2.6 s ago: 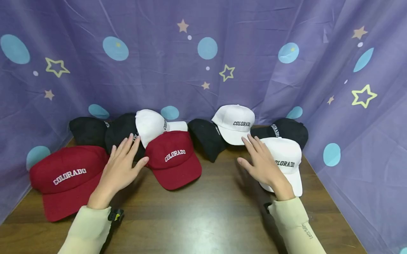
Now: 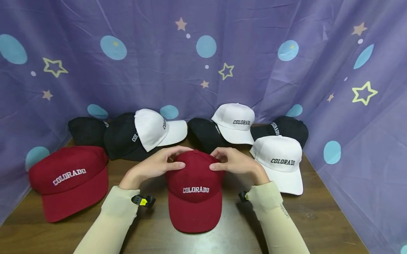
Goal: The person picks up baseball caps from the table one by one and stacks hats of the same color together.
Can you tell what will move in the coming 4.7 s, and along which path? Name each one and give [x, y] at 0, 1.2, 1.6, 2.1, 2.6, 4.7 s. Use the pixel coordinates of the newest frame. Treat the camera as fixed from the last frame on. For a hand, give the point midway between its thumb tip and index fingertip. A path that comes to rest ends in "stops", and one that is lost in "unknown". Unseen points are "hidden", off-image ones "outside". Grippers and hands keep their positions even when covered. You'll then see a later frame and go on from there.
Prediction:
red baseball cap: [195, 190] [201, 184] stops
red baseball cap: [69, 181] [69, 181] [69, 181] [69, 181] [69, 181] [85, 199]
left hand: [185, 159] [185, 158] [185, 158] [179, 155] [157, 141] [66, 170]
right hand: [205, 164] [212, 159] [213, 159] [213, 155] [215, 149] [193, 160]

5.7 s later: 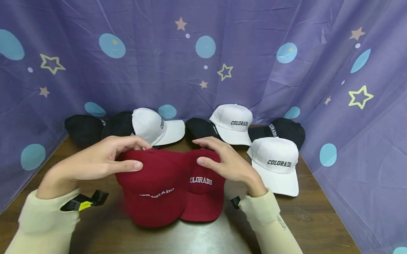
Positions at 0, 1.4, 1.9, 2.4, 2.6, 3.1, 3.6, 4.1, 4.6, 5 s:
red baseball cap: [155, 188] [207, 187] [206, 184] [203, 187] [202, 188] [200, 190] [199, 187] stops
left hand: [142, 161] [184, 157] [186, 154] [184, 157] [184, 158] [184, 162] [182, 160] [181, 159] [179, 159] [178, 159]
right hand: [191, 152] [219, 156] [216, 156] [213, 159] [213, 162] [211, 163] [211, 161] stops

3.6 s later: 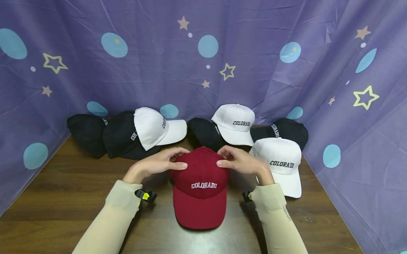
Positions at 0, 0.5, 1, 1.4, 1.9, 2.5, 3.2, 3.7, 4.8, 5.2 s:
red baseball cap: [201, 188] [200, 186] [198, 186] [198, 187] [202, 177] stops
white baseball cap: [158, 128] [158, 128] [158, 128] [158, 128] [158, 128] [158, 128] [161, 131] [158, 118] [182, 176] [182, 179]
left hand: [184, 160] [183, 159] [181, 159] [179, 159] [165, 137] [134, 127] [146, 129] [139, 116] [153, 149] [156, 150]
right hand: [213, 161] [212, 161] [210, 161] [211, 159] [214, 149] [208, 145] [202, 149] [203, 147] [207, 139] [205, 149]

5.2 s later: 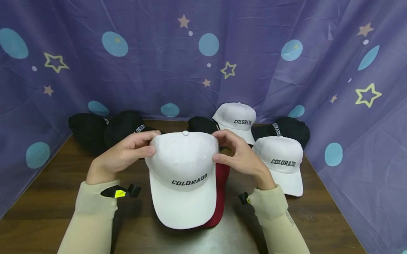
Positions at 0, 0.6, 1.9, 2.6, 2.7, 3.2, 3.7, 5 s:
white baseball cap: [183, 178] [185, 173] [116, 174] [113, 184] [113, 184] [108, 186] [102, 182] [102, 182]
left hand: [157, 149] [161, 145] [94, 144] [91, 156] [92, 156] [89, 158] [84, 148] [183, 150]
right hand: [206, 148] [205, 146] [139, 150] [133, 160] [132, 160] [130, 164] [133, 154] [295, 136]

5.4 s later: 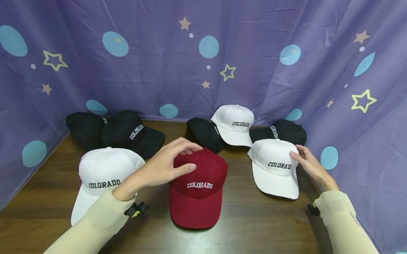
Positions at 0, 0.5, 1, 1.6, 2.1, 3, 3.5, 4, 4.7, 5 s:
white baseball cap: [275, 168] [274, 171] [280, 168] [256, 177] [233, 186] [158, 176] [118, 182] [102, 183] [98, 187] [100, 189]
left hand: [194, 158] [196, 162] [198, 160] [207, 151] [201, 159] [133, 137] [99, 141] [86, 146] [83, 153] [83, 156]
right hand: [289, 148] [290, 157] [292, 150] [277, 156] [250, 158] [181, 142] [148, 152] [128, 154] [123, 159] [124, 160]

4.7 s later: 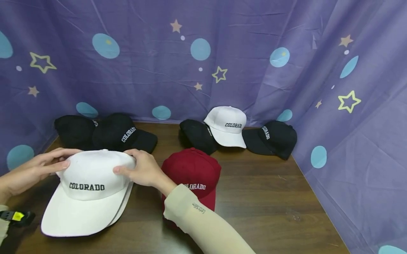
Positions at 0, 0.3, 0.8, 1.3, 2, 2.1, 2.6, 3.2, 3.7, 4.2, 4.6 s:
white baseball cap: [226, 126] [226, 126] [226, 126] [226, 126] [226, 126] [226, 126] [226, 126] [226, 126] [226, 126] [226, 118] [217, 107]
left hand: [73, 157] [73, 159] [73, 162] [73, 162] [64, 148] [66, 143] [104, 134] [150, 149] [150, 153] [150, 152] [152, 133]
right hand: [114, 162] [115, 163] [117, 163] [118, 164] [203, 120] [218, 119] [248, 132] [245, 147] [236, 144] [236, 141] [234, 135]

